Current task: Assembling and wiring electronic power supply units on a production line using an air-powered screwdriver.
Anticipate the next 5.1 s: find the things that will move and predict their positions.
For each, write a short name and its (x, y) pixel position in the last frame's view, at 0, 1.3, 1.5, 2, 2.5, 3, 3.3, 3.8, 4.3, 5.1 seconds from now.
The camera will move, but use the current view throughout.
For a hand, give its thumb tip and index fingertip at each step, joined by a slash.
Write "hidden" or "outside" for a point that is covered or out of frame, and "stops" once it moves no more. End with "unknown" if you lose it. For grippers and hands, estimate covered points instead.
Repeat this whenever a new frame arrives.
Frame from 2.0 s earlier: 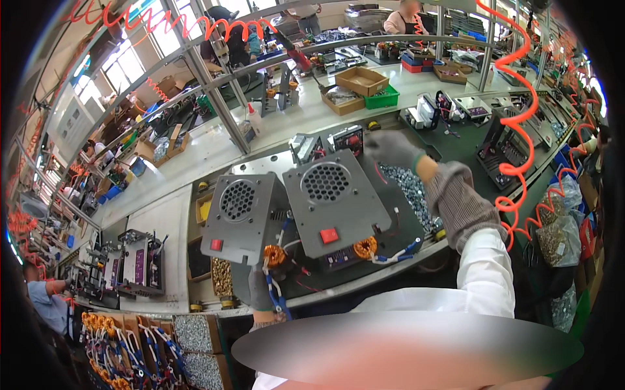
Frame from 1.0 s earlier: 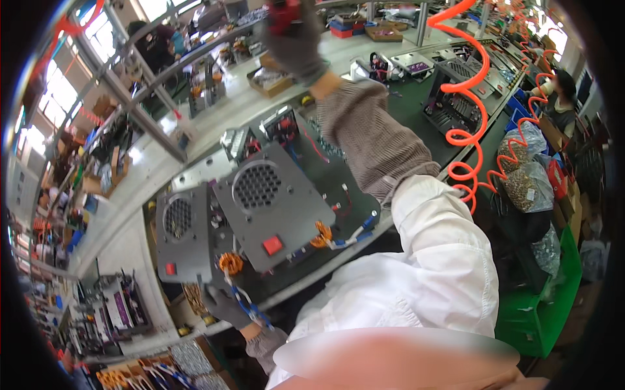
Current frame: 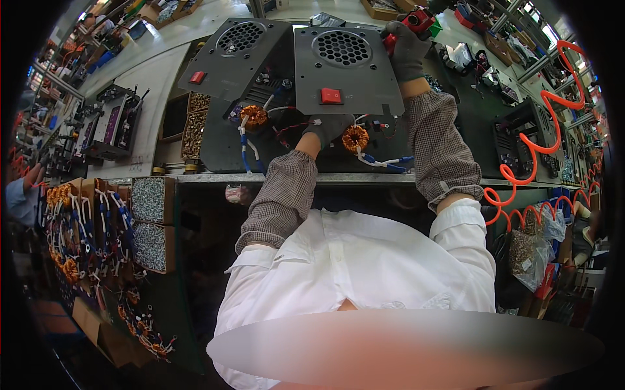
gray power supply chassis with red switch: (242, 68) (242, 68) (242, 68) (242, 68) (242, 68) (276, 63) (290, 65) (286, 67) (294, 79) (293, 84)
gray power supply chassis with red switch: (346, 76) (408, 117) (409, 119) (413, 119) (407, 113) (410, 122) stops
red pneumatic nut driver: (412, 24) (330, 30) (335, 22) (343, 18) (338, 18) outside outside outside outside (179, 46)
left hand: (348, 124)/(346, 120) (359, 116)/(356, 115) (361, 117)/(358, 116) (359, 113)/(356, 116) (365, 132)/(358, 131) (290, 94)/(281, 101) (301, 89)/(293, 99) (296, 100)/(290, 108) (284, 90)/(278, 89) (272, 102)/(271, 103)
right hand: (392, 26)/(402, 20) (325, 50)/(321, 34) (325, 45)/(322, 29) (333, 44)/(326, 27) (326, 32)/(323, 17) outside outside outside/(314, 1) outside (171, 67)/(166, 53)

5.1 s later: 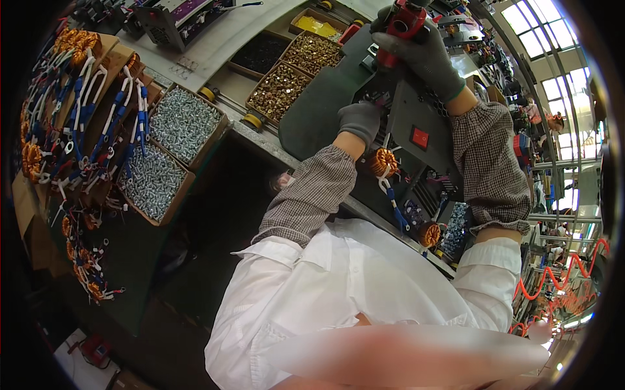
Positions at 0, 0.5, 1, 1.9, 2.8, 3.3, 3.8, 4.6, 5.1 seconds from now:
gray power supply chassis with red switch: (410, 129) (410, 133) (391, 152) (391, 124) (413, 176) (424, 183) (389, 156) (383, 164) (375, 149)
red pneumatic nut driver: (402, 24) (407, 22) (477, 26) (519, 63) (519, 63) (519, 63) hidden hidden hidden
left hand: (369, 119)/(365, 116) (364, 119)/(358, 115) (359, 135)/(355, 128) (374, 160)/(378, 137) (338, 217)/(366, 178) (430, 196)/(448, 187) (365, 101)/(369, 102) (315, 141)/(327, 154) (321, 122)/(316, 115)
right hand: (386, 35)/(385, 13) (383, 30)/(386, 19) (479, 8)/(484, 15) (460, 214)/(479, 195) (400, 234)/(406, 209) (380, 228)/(378, 204) (390, 199)/(396, 185) (360, 186)/(360, 157) (358, 217)/(386, 176)

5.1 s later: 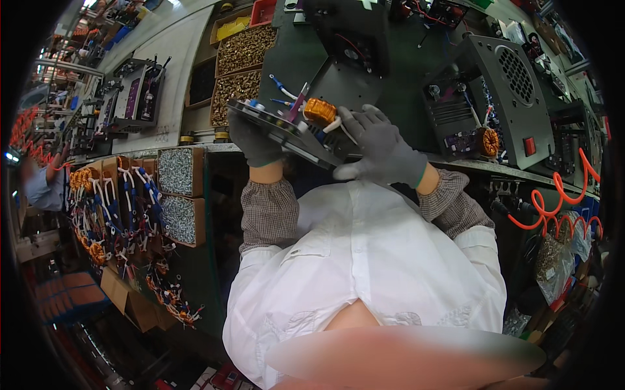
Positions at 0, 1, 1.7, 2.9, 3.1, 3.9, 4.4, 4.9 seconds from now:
gray power supply chassis with red switch: (322, 88) (283, 75) stops
gray power supply chassis with red switch: (490, 102) (488, 99) (483, 100) (453, 103) (454, 106) (446, 106) (431, 64) (434, 54)
left hand: (247, 106)/(246, 102) (456, 151)/(466, 130) (494, 135)/(512, 101) (389, 77)/(396, 66) (393, 84)/(399, 71) (394, 58)/(402, 65) (354, 86)/(363, 83) (188, 182)/(187, 179)
right hand: (332, 162)/(341, 106) (457, 182)/(460, 176) (480, 138)/(480, 113) (431, 127)/(439, 101) (428, 122)/(438, 100) (433, 147)/(441, 115) (422, 102)/(447, 92) (466, 220)/(466, 214)

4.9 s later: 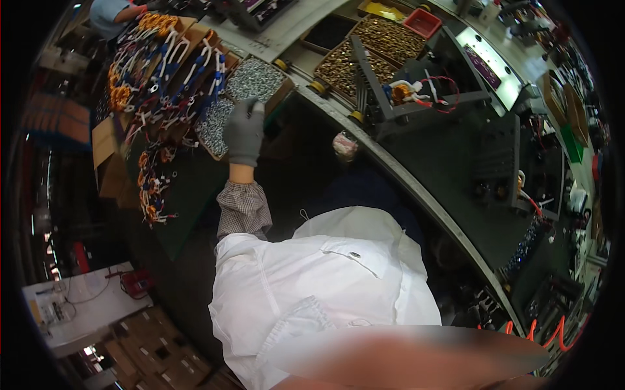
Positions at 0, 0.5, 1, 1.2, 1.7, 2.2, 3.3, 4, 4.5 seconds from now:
gray power supply chassis with red switch: (420, 90) (420, 90) (420, 90) (420, 90) (420, 90) (420, 90) (414, 103) (420, 105) (420, 105)
silver air screwdriver with orange hose: hidden hidden (451, 278) (450, 242) (433, 231) (437, 216) (419, 201) (434, 224) (435, 221)
left hand: (257, 104)/(256, 101) (200, 129)/(201, 121) (396, 156)/(403, 150) (428, 151)/(431, 144) (410, 149)/(422, 153) (408, 170)/(401, 166) (414, 95)/(396, 85) (410, 108)/(401, 84) (414, 134)/(420, 146)
right hand: (436, 304)/(439, 298) (476, 299)/(473, 293) (461, 312)/(458, 263) (449, 259)/(452, 225) (430, 256)/(421, 217) (425, 241)/(434, 199) (406, 211)/(410, 177) (427, 224)/(424, 203) (430, 234)/(424, 203)

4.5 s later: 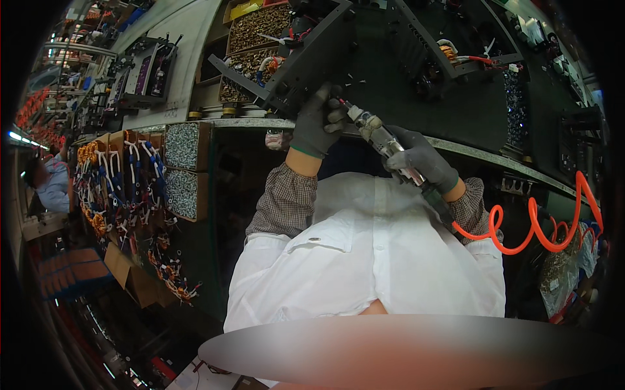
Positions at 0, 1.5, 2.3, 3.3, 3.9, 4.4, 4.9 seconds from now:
gray power supply chassis with red switch: (295, 60) (293, 55) (308, 49) stops
gray power supply chassis with red switch: (451, 47) (451, 47) (451, 47) (451, 47) (457, 57) (452, 55) (432, 45)
silver air screwdriver with orange hose: (389, 146) (361, 133) (420, 154) (467, 175) (471, 161) (466, 151) (460, 164)
left hand: (321, 85)/(335, 90) (271, 58)/(270, 59) (342, 91)/(337, 87) (429, 91)/(438, 93) (473, 76)/(462, 42) (469, 69)/(434, 52) (349, 55)/(340, 46)
right hand: (392, 162)/(374, 136) (364, 155)/(347, 120) (424, 172)/(408, 136) (462, 205)/(463, 158) (469, 179)/(467, 143) (463, 165)/(460, 129) (461, 180)/(451, 147)

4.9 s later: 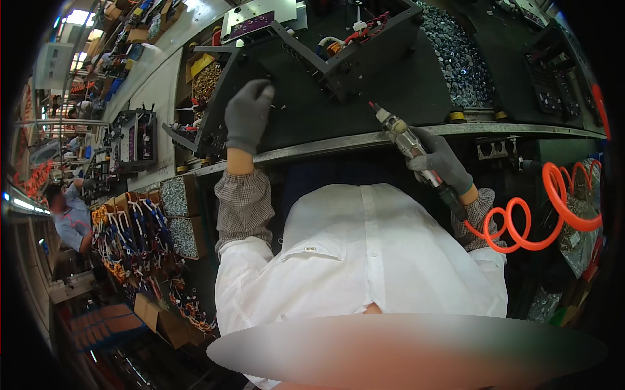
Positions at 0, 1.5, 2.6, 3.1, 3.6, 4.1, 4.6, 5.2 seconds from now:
gray power supply chassis with red switch: (215, 102) (215, 102) (215, 102) (215, 102) (215, 102) (215, 102) (224, 90) (220, 79)
gray power supply chassis with red switch: (347, 44) (357, 40) (344, 31) (349, 40) (384, 78) (391, 42) (393, 38) (393, 38)
silver air screwdriver with orange hose: (412, 148) (408, 134) (411, 137) (494, 190) hidden hidden hidden hidden
left hand: (272, 87)/(266, 81) (331, 33)/(330, 28) (387, 90)/(384, 62) (314, 40)/(313, 42) (356, 120)/(354, 111) (321, 103)/(313, 94) (249, 170)/(238, 164) (201, 166)/(179, 163)
right hand: (414, 164)/(402, 133) (408, 155)/(400, 118) (407, 151)/(392, 119) (499, 176)/(490, 185) (467, 125)/(457, 108) (386, 75)/(392, 60) (209, 137)/(207, 86) (275, 49)/(265, 32)

